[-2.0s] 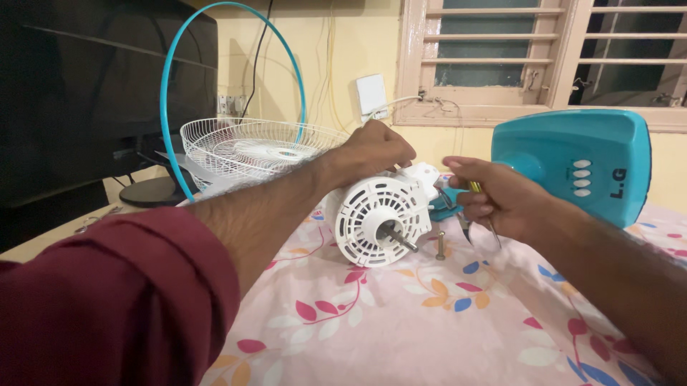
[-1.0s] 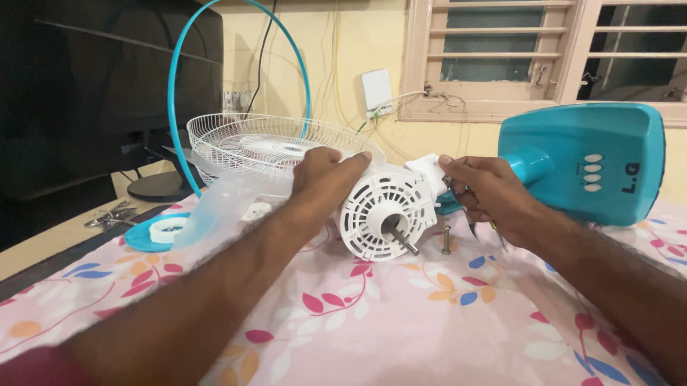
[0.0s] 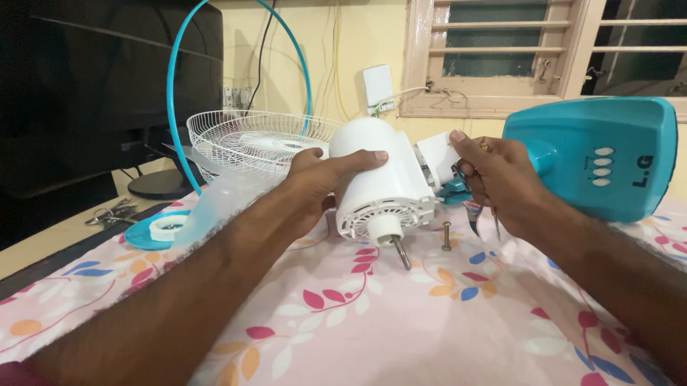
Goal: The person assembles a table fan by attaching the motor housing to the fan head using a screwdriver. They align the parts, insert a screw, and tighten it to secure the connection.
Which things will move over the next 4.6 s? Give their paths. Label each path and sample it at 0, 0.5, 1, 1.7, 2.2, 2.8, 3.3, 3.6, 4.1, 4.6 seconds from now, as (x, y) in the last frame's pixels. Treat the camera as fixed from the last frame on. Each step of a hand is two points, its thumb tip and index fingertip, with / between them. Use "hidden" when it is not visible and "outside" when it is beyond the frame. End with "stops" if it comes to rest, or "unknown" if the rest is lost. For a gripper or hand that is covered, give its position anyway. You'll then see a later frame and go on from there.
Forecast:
yellow-handled screwdriver: (494, 212) (504, 213) (511, 218) (516, 194) (513, 197) (511, 201) (511, 198) (507, 203) (513, 217) (504, 220)
left hand: (379, 158)/(354, 165) (382, 157)/(369, 168) (376, 155)/(361, 176) (380, 152)/(338, 173) (380, 152)/(356, 175) (380, 154)/(351, 166) (380, 153)/(354, 164) (381, 152)/(351, 162) (384, 152)/(368, 169) (383, 149)/(334, 176)
right hand: (456, 137)/(471, 167) (459, 139)/(468, 162) (474, 170)/(478, 191) (501, 133)/(484, 157) (496, 138)/(475, 173) (494, 144)/(485, 167) (498, 145)/(494, 162) (487, 151)/(480, 174) (467, 153)/(466, 167) (456, 155)/(453, 166)

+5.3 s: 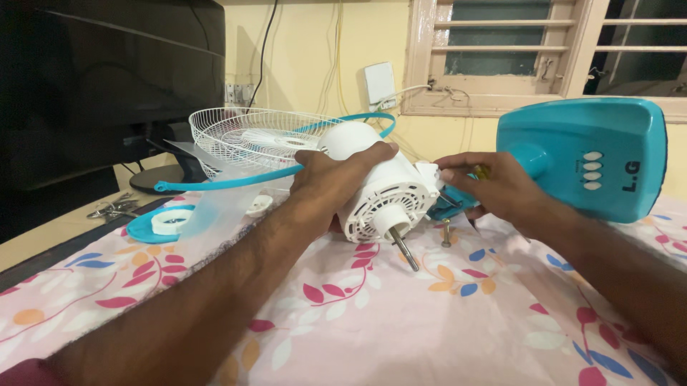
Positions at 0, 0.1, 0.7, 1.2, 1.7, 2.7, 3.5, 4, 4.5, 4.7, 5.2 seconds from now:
white fan motor housing: (389, 189) (388, 189) (389, 185) (381, 184) (378, 183) (376, 182) (376, 184) (378, 185) stops
teal fan base with neck: (580, 159) (580, 159) (580, 159) (580, 159) (585, 154) (592, 155) (575, 153) (574, 153) (569, 154) (564, 152) (564, 152)
yellow-handled screwdriver: (481, 173) (475, 171) (478, 169) (489, 166) (517, 211) (517, 207) (506, 210) (516, 214) (513, 218) (527, 216) (479, 206)
left hand: (391, 149)/(310, 163) (391, 149)/(308, 163) (398, 153)/(339, 166) (379, 148)/(340, 171) (372, 150)/(353, 177) (369, 147)/(326, 171) (371, 148)/(325, 171) (371, 148)/(336, 174) (374, 144)/(314, 170) (376, 147)/(322, 171) (376, 146)/(311, 169)
right hand: (441, 175)/(436, 169) (440, 174)/(436, 169) (448, 170)/(441, 175) (454, 163)/(448, 176) (477, 155)/(466, 165) (509, 142)/(499, 169) (506, 145)/(512, 166) (504, 150)/(504, 174) (491, 164)/(494, 185) (490, 185)/(499, 185) (441, 239)/(438, 239)

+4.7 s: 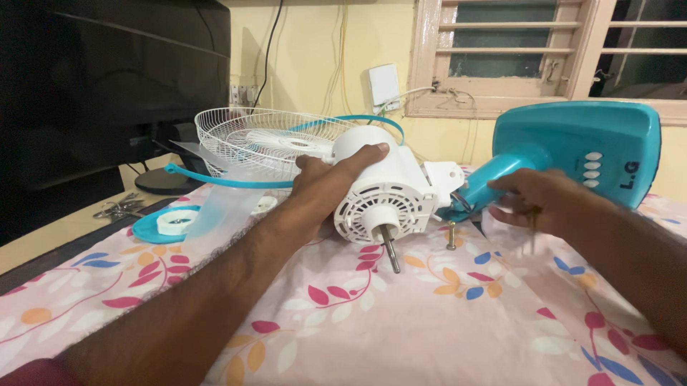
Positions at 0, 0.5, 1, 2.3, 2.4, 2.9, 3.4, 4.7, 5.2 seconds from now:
white fan motor housing: (385, 186) (387, 183) (386, 183) (383, 186) (383, 186) (384, 185) (387, 185) (422, 206) (416, 201)
yellow-handled screwdriver: (534, 218) (485, 207) (510, 203) (619, 210) (621, 209) (557, 197) (502, 229) (496, 189) (464, 170)
metal bolt: (451, 236) (452, 236) hidden (577, 227) stops
left hand: (381, 147)/(327, 172) (382, 146)/(316, 169) (381, 145)/(309, 168) (377, 149)/(305, 169) (376, 150)/(306, 170) (376, 150)/(306, 168) (383, 145)/(304, 168) (411, 154)/(376, 172) (407, 158)/(374, 173)
right hand: (496, 186)/(505, 187) (447, 241)/(443, 240) (483, 231)/(475, 227) (579, 243)/(585, 236) (583, 246)/(588, 233) (507, 159)/(503, 154) (455, 162)/(456, 190) (507, 150)/(500, 152) (479, 135)/(471, 139)

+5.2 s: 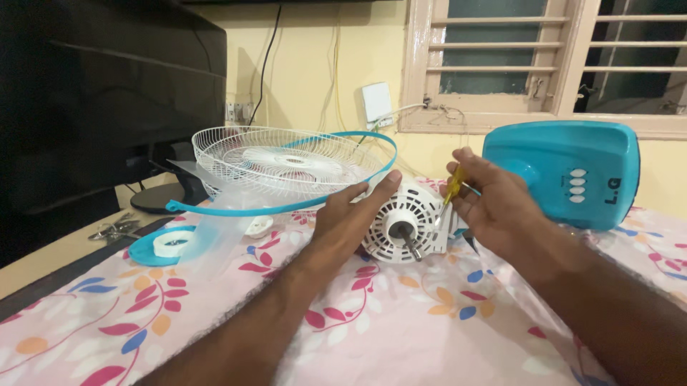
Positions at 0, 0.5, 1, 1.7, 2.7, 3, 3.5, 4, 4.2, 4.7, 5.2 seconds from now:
yellow-handled screwdriver: (452, 189) (454, 190) (493, 165) (495, 172) (504, 192) (510, 201) (496, 226) (496, 232) (499, 232) (497, 232) (466, 201)
left hand: (396, 180)/(365, 192) (393, 196)/(381, 187) (396, 195)/(394, 183) (444, 206)/(436, 189) (439, 212)/(432, 197) (437, 210)/(432, 195) (436, 212)/(428, 196) (438, 217)/(431, 196) (436, 223)/(431, 192) (433, 224)/(435, 199) (436, 228)/(437, 200)
right hand: (465, 155)/(458, 159) (467, 158)/(459, 160) (515, 131)/(508, 137) (509, 142)/(514, 140) (524, 182)/(543, 172) (506, 202)/(528, 190) (486, 237)/(485, 220) (474, 231)/(478, 222) (480, 228)/(478, 223) (471, 231)/(471, 224) (476, 197)/(482, 207)

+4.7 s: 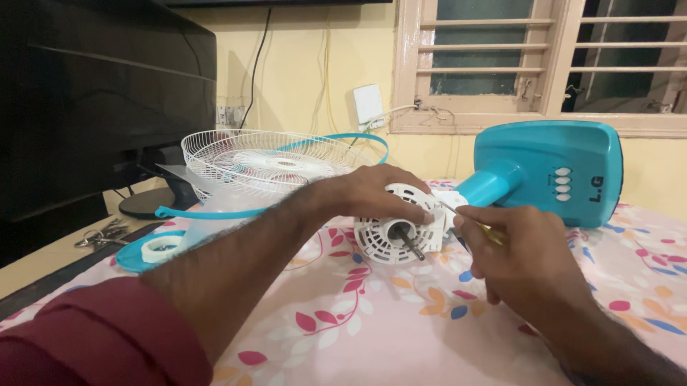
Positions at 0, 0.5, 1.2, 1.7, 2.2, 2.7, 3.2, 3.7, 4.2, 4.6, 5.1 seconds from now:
white fan motor housing: (399, 223) (400, 225) (400, 224) (401, 224) (400, 220) (400, 221) (399, 221) (395, 223) (397, 221) (405, 196) (413, 194)
yellow-handled screwdriver: (485, 229) (454, 200) (450, 197) (461, 182) (456, 193) (452, 213) (456, 239) (502, 205) (469, 211) (483, 224) (475, 249)
left hand: (422, 223)/(424, 199) (425, 227)/(426, 200) (424, 228)/(427, 200) (424, 228)/(430, 202) (426, 223)/(430, 201) (429, 223)/(433, 201) (426, 221)/(430, 199) (423, 211)/(426, 190) (363, 190)/(373, 211) (379, 156)/(379, 181) (410, 252)/(388, 137)
right hand: (459, 229)/(460, 223) (463, 196)/(470, 205) (455, 190)/(478, 191) (455, 178)/(473, 177) (462, 190)/(476, 189) (456, 219)/(460, 217) (445, 244)/(453, 238) (462, 218)/(472, 209) (423, 214)/(438, 201) (449, 193)/(443, 199) (449, 193)/(445, 205)

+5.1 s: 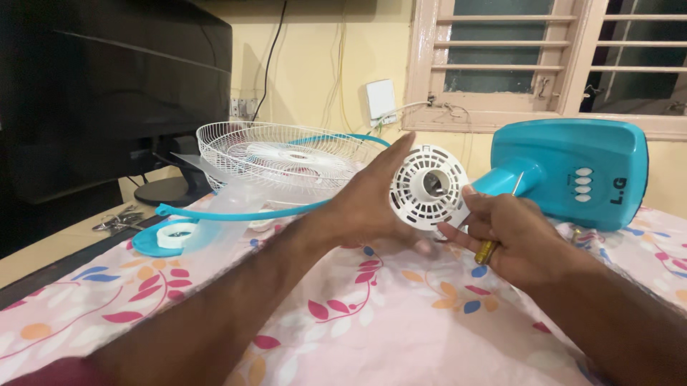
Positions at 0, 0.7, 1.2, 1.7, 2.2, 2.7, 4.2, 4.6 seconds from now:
white fan motor housing: (428, 189) (428, 185) (429, 183) (430, 183) (428, 182) (427, 181) (420, 177) (419, 175)
yellow-handled screwdriver: (488, 247) (457, 255) (458, 243) (468, 270) (475, 281) (476, 283) (471, 233) (464, 217)
left hand: (423, 247)/(406, 131) (421, 231)/(413, 149) (424, 230)/(406, 146) (426, 230)/(411, 153) (426, 228)/(408, 151) (425, 227)/(409, 153) (429, 218)/(399, 148) (427, 212)/(397, 146)
right hand: (464, 190)/(460, 202) (453, 264)/(451, 261) (458, 250)/(469, 271) (457, 249)/(468, 272) (458, 240)/(463, 264) (457, 240)/(464, 260) (480, 246)/(490, 264) (467, 222)/(477, 245)

